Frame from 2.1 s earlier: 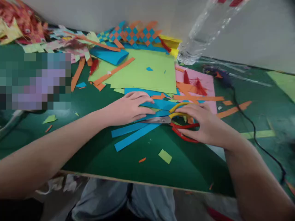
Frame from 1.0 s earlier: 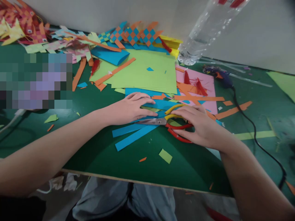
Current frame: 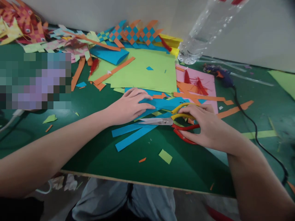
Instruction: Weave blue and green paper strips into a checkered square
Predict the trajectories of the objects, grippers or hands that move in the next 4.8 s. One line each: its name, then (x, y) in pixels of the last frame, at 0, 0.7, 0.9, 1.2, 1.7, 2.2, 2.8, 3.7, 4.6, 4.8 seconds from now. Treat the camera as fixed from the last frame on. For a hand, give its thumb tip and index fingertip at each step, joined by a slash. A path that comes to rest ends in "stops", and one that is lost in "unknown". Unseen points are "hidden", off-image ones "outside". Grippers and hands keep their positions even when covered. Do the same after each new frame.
red and yellow scissors: (173, 122) (174, 122) (175, 122) (175, 122) (176, 121) (176, 121) (176, 121) (168, 122) (162, 121) (163, 121)
right hand: (178, 128)/(178, 118) (177, 130)/(178, 119) (178, 130)/(179, 117) (178, 130)/(179, 119) (180, 130)/(180, 118) (180, 129)/(180, 118) (180, 129)/(180, 118) (173, 130)/(172, 119) (169, 128)/(165, 118) (168, 129)/(165, 118)

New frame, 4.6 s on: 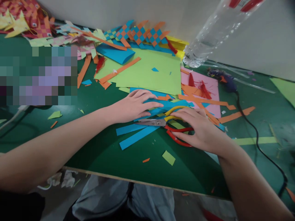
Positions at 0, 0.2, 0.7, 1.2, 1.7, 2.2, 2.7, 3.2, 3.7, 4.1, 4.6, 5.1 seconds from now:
red and yellow scissors: (166, 123) (167, 123) (168, 128) (202, 100) (199, 99) (209, 99) stops
blue paper strip: hidden hidden hidden (152, 114) (152, 114) (163, 110) (160, 110) (153, 111) (151, 112) (147, 110) (152, 99) (152, 93)
wide blue paper piece: (165, 106) (165, 106) (164, 106) (164, 95) stops
left hand: (149, 113)/(160, 106) (149, 112)/(159, 105) (150, 111)/(156, 104) (151, 119)/(152, 112) (148, 139)/(161, 121) (151, 138)/(156, 127) (152, 113)/(143, 114) (145, 117)/(139, 110) (143, 114)/(139, 113) (139, 106)/(134, 109) (137, 101)/(133, 103) (133, 93)/(128, 100)
right hand: (172, 130)/(168, 120) (172, 130)/(168, 120) (173, 133)/(170, 124) (201, 109)/(208, 99) (202, 110)/(209, 96) (174, 122)/(171, 109) (177, 113)/(177, 101) (165, 103)/(161, 101) (158, 113)/(156, 108) (160, 110)/(157, 113) (171, 102)/(167, 103) (177, 97)/(174, 98)

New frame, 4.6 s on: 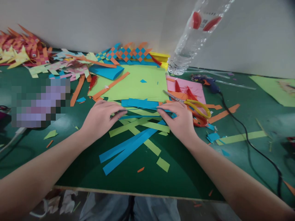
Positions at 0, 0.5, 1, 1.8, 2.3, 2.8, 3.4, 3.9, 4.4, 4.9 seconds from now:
blue paper strip: (142, 109) (142, 102) (142, 96) (147, 105) (142, 100) (143, 126) (141, 119) (139, 118) (142, 116) (141, 114)
left hand: (127, 112)/(125, 114) (123, 105)/(120, 112) (124, 107)/(122, 110) (138, 121)/(135, 128) (132, 116)/(128, 126) (137, 128)/(136, 128) (134, 121)/(134, 120) (134, 120)/(130, 121) (133, 119)/(130, 121) (130, 114)/(129, 117)
right hand: (159, 109)/(156, 110) (164, 104)/(162, 105) (160, 108)/(159, 110) (148, 128)/(137, 127) (161, 112)/(161, 94) (146, 130)/(141, 123) (151, 120)/(148, 122) (150, 121)/(146, 119) (153, 117)/(153, 117) (151, 119)/(151, 116)

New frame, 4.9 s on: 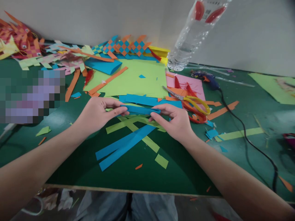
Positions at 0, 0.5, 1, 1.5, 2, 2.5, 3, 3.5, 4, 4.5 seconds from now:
blue paper strip: (135, 115) (135, 115) (135, 115) (135, 115) (135, 115) (135, 115) (135, 115) (135, 115) (135, 115) (136, 123)
left hand: (127, 109)/(127, 112) (124, 108)/(125, 112) (123, 106)/(124, 111) (124, 107)/(124, 109) (123, 104)/(123, 104) (122, 104)/(122, 104) (122, 104)/(121, 105) (124, 106)/(123, 106) (126, 110)/(124, 106) (133, 123)/(127, 120)
right hand: (149, 114)/(150, 112) (150, 113)/(152, 114) (155, 109)/(153, 109) (155, 109)/(154, 107) (154, 110)/(154, 109) (154, 108)/(156, 108) (155, 108)/(155, 108) (155, 108)/(156, 109) (153, 111)/(155, 106) (152, 112)/(153, 114)

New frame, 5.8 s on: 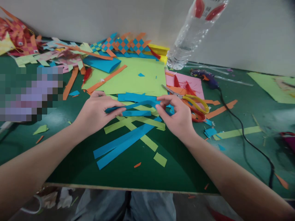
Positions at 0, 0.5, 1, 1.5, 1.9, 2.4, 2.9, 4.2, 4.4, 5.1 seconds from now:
blue paper strip: (140, 103) (144, 99) (143, 112) (138, 114) (138, 115) (140, 116) (139, 112) (138, 108) stops
left hand: (127, 109)/(124, 111) (128, 111)/(129, 112) (131, 120)/(139, 119) (133, 123)/(133, 118) (133, 123)/(132, 118) (131, 116)/(129, 117) (127, 112)/(126, 111) (126, 107)/(124, 111) stops
right hand: (158, 106)/(155, 102) (152, 115)/(142, 116) (146, 118)/(142, 122) (147, 114)/(145, 117) (146, 116)/(144, 119) (142, 122)/(144, 118) (149, 113)/(148, 114) (151, 110)/(150, 109) (151, 109)/(151, 107) (151, 108)/(153, 108)

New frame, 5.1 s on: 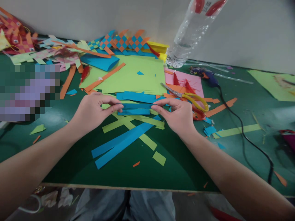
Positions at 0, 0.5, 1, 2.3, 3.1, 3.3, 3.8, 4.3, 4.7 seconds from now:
blue paper strip: (122, 145) (122, 145) (122, 145) (127, 135) (130, 123) (129, 114) (124, 99) (124, 99) (132, 104)
blue paper strip: (114, 143) (114, 143) (114, 143) (116, 136) (124, 132) stops
left hand: (123, 104)/(121, 111) (124, 104)/(121, 109) (122, 104)/(123, 104) (128, 142)/(132, 129) (129, 123)/(129, 121) (128, 118)/(130, 112) (122, 105)/(124, 101) (121, 100)/(121, 100) (125, 106)/(128, 109)
right hand: (150, 106)/(152, 106) (151, 104)/(152, 105) (152, 103)/(155, 105) (153, 105)/(154, 117) (141, 123)/(140, 124) (146, 116)/(144, 119) (149, 111)/(147, 111) (154, 105)/(153, 104) (158, 102)/(154, 100)

